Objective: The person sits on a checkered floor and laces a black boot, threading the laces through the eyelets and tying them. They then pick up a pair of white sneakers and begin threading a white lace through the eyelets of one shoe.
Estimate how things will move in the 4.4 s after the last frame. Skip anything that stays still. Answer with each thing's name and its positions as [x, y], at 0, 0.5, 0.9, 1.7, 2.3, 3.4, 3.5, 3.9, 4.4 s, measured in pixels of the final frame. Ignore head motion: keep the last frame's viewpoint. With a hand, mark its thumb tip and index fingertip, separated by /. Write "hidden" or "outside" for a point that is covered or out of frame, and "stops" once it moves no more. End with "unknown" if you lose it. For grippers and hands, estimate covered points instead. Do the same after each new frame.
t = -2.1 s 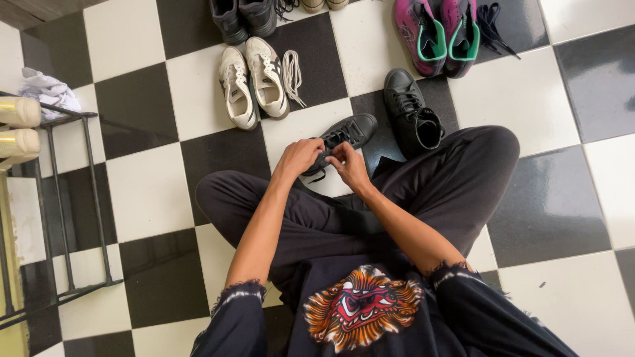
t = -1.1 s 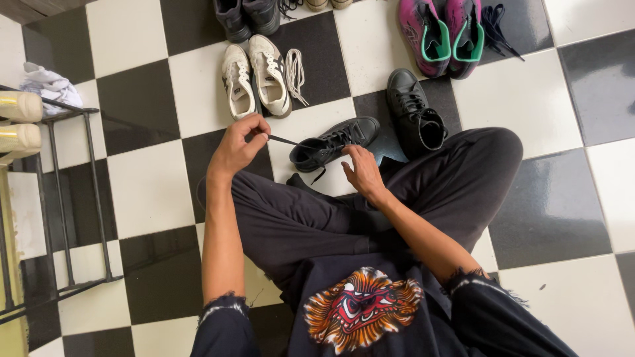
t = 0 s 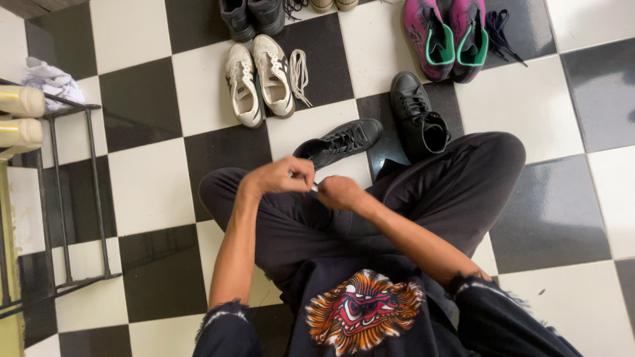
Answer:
black shoelace: [317, 167] [328, 150] [323, 152] [331, 137] [347, 137] [322, 155] [322, 156] [321, 157] [324, 144]
left hand: [304, 188]/[304, 190] [311, 163]/[305, 156] [302, 138]/[295, 140] [307, 137]/[301, 114] [309, 145]/[314, 143] [310, 146]/[315, 144] [312, 144]/[313, 138] [312, 143]/[319, 136] [313, 153]/[319, 147]
right hand: [322, 191]/[323, 188] [350, 145]/[351, 138] [342, 137]/[340, 132] [331, 109]/[327, 118] [360, 93]/[348, 97] [326, 141]/[326, 139] [329, 137]/[326, 128] [329, 146]/[327, 136] [336, 124]/[341, 121]

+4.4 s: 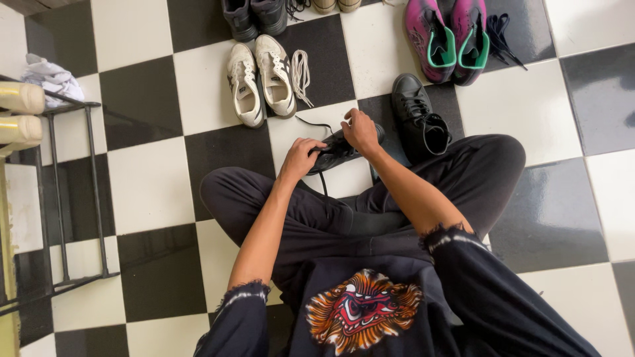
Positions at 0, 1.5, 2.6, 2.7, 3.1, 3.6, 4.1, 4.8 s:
black shoelace: [328, 143] [328, 152] [325, 153] [325, 154] [327, 149] [328, 145] [337, 174] [341, 152]
left hand: [318, 151]/[324, 146] [313, 151]/[320, 146] [318, 147]/[322, 139] [319, 146]/[323, 140] [318, 144]/[323, 140] [318, 143]/[322, 137] [318, 143]/[324, 132] [321, 153]/[317, 148]
right hand: [341, 124]/[346, 120] [335, 137]/[328, 135] [336, 141]/[325, 128] [337, 141]/[326, 126] [329, 144]/[334, 145] [329, 147]/[333, 146] [346, 212]/[350, 210] [363, 163]/[372, 168]

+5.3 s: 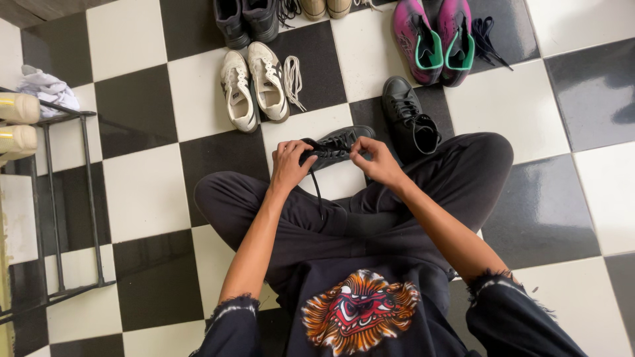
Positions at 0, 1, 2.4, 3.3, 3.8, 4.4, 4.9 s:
black high-top boot: [334, 147] [335, 146] [333, 148] [331, 150] [327, 154] stops
black shoelace: [330, 152] [318, 159] [312, 172] [297, 177] [299, 170] [317, 137] [322, 143]
left hand: [315, 157]/[309, 151] [310, 153]/[310, 152] [302, 158]/[302, 156] [273, 192]/[272, 189] [279, 206]/[276, 203] [278, 183]/[272, 181] [303, 152]/[302, 144]
right hand: [351, 155]/[355, 158] [322, 160]/[325, 156] [329, 168]/[327, 152] [305, 156]/[300, 157] [299, 151]/[298, 152] [313, 99]/[310, 113] [324, 131]/[323, 130]

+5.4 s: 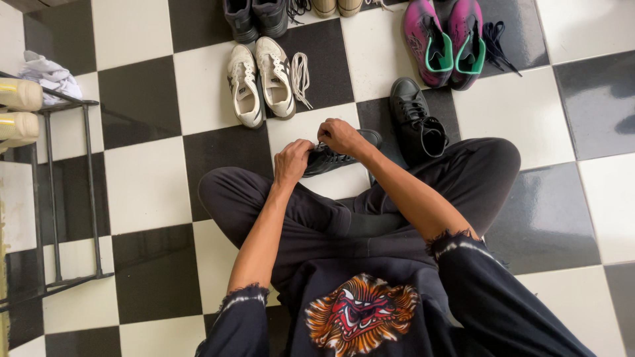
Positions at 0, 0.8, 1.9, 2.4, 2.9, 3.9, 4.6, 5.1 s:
black high-top boot: [337, 154] [338, 153] [353, 135] [351, 135] [353, 135] [348, 136] [352, 127] [358, 115]
black shoelace: [323, 148] [321, 149] [342, 136] [341, 167] [341, 171] [352, 148] [352, 128] [358, 118]
left hand: [306, 149]/[311, 147] [311, 150]/[312, 132] [334, 151]/[326, 134] [340, 153]/[333, 135] [347, 155]/[338, 154] [344, 154]/[331, 142] [344, 145]/[339, 133] [352, 145]/[347, 128]
right hand: [322, 138]/[324, 137] [321, 142]/[318, 139] [340, 152]/[345, 151] [340, 215]/[345, 212] [343, 210]/[345, 203] [366, 171]/[379, 166] [368, 148]/[365, 145] [375, 150]/[378, 133]

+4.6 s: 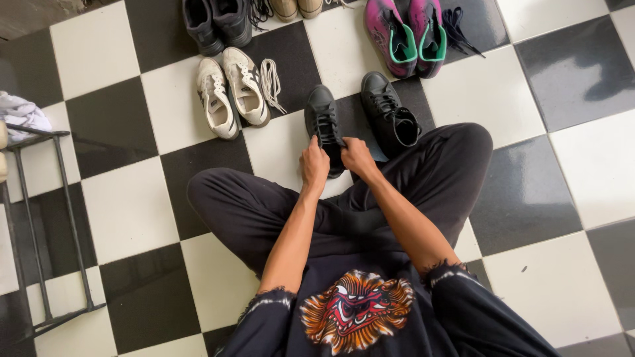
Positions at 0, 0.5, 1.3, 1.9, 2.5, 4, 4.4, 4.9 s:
black high-top boot: [323, 129] [327, 118] [332, 125] [333, 131] [335, 126] [328, 123] [317, 128] [251, 109]
black high-top boot: [390, 111] [390, 111] [390, 111] [390, 111] [390, 111] [362, 117] [352, 121] [293, 105]
black shoelace: [325, 130] [330, 120] [331, 119] [333, 121] [336, 123] [331, 114] [318, 118] [259, 106]
left hand: [319, 148]/[313, 136] [327, 146]/[320, 130] [331, 149]/[317, 131] [329, 151]/[326, 129] [333, 141]/[325, 136] [328, 132]/[328, 128] [334, 135]/[325, 125] [264, 139]/[242, 121]
right hand: [344, 148]/[340, 145] [350, 149]/[351, 132] [342, 149]/[338, 137] [341, 135]/[342, 129] [340, 143]/[349, 125] [339, 152]/[358, 145] [342, 143]/[347, 144] [286, 129]/[293, 137]

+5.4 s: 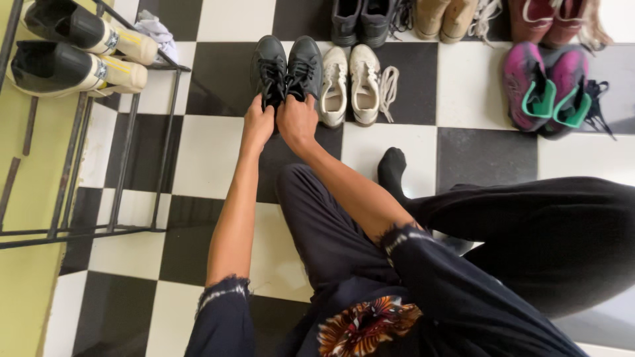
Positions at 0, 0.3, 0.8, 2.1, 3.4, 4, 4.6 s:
black high-top boot: [269, 74] [269, 84] [271, 90] stops
black high-top boot: [303, 75] [296, 87] [299, 93] stops
white striped sneaker: [333, 86] [333, 86] [333, 86] [416, 122] [421, 141] [452, 148] [452, 148]
white striped sneaker: [365, 84] [365, 84] [365, 84] [450, 129] [476, 151] stops
white shoelace: [389, 92] [389, 92] [389, 92] [465, 138] [466, 153] [477, 160] [477, 128]
left hand: [272, 105]/[267, 92] [261, 105]/[258, 95] [268, 99]/[253, 81] [410, 165]/[414, 158] [416, 181]/[422, 174] [484, 177]/[479, 144] [431, 131]/[425, 133]
right hand: [282, 103]/[289, 107] [273, 104]/[280, 106] [318, 117]/[319, 98] [427, 163]/[436, 164] [459, 165]/[459, 164] [489, 166]/[485, 163] outside

